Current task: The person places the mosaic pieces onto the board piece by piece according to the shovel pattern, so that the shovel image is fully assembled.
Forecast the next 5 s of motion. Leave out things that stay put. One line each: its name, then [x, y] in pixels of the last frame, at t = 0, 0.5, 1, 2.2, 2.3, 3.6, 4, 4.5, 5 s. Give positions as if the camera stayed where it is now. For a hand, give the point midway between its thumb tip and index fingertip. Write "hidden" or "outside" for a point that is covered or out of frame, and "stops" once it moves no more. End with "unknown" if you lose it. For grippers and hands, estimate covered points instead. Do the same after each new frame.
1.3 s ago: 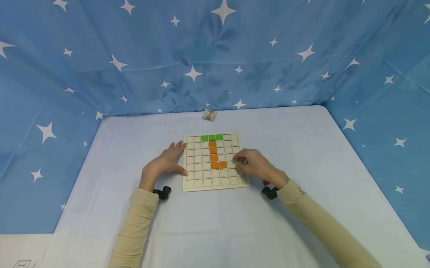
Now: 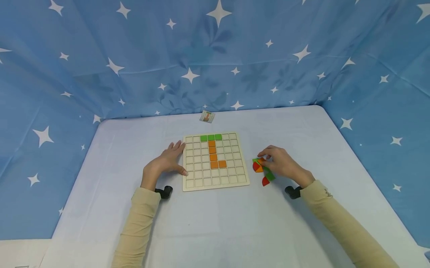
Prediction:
orange square tile: [262, 161] [261, 161] [260, 160] [251, 156] [249, 157] [227, 159] [222, 160] [216, 162] [210, 163]
right hand: [263, 161] [264, 162] [262, 160] [255, 156] [253, 157] [230, 159] [226, 160] [219, 162] [213, 164]

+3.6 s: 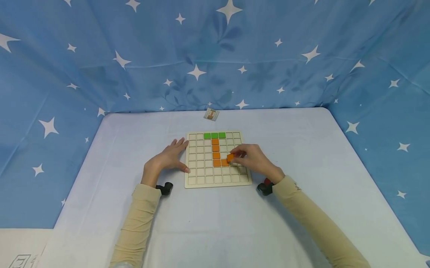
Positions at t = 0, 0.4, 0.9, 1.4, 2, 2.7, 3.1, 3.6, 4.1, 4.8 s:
orange square tile: [230, 158] [225, 159] [220, 160] [213, 162] [208, 163] stops
right hand: [234, 158] [229, 159] [223, 161] [216, 163] [211, 164] [212, 165] [214, 164] [224, 165] [236, 166] [257, 168]

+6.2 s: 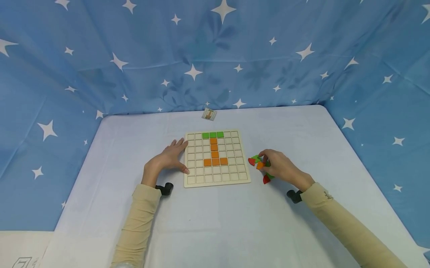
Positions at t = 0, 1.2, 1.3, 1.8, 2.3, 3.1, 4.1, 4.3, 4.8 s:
orange square tile: [259, 165] [255, 162] [254, 162] [248, 162] [242, 162] [231, 164] [218, 168] stops
right hand: [264, 165] [259, 163] [259, 163] [253, 163] [247, 163] [236, 165] [222, 169] stops

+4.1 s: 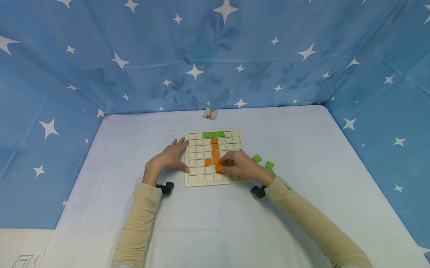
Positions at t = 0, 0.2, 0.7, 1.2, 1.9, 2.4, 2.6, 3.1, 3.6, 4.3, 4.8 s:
right hand: [223, 168] [221, 169] [221, 170] [224, 169] [239, 168] [248, 165] [253, 163] [260, 160] [260, 161] [262, 160] [262, 157]

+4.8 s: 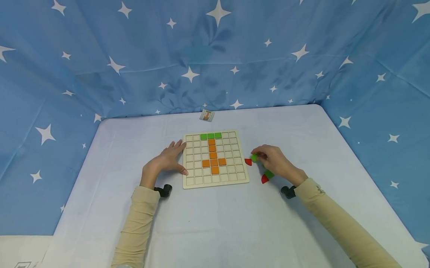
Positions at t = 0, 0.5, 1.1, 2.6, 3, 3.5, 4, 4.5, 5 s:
green square tile: [254, 158] [250, 157] [245, 159] [228, 166] [224, 168] stops
right hand: [258, 157] [255, 157] [251, 160] [232, 166] [227, 168] [227, 170] [226, 170] [234, 168] [249, 166]

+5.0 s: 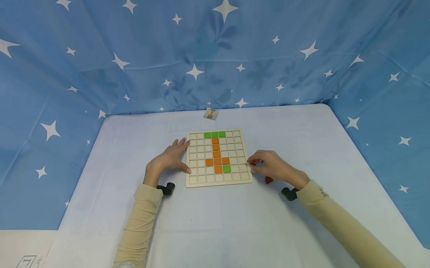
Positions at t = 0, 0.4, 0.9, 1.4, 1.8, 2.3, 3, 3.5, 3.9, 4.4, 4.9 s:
green square tile: [271, 165] [271, 165] [272, 166] [269, 164] [268, 163] [263, 161] [259, 161] [253, 160] [247, 161] [239, 163] [230, 164]
right hand: [253, 166] [263, 168] [274, 168] [272, 166] [270, 163] [268, 162] [264, 162] [258, 162] [251, 163] [243, 164] [234, 165]

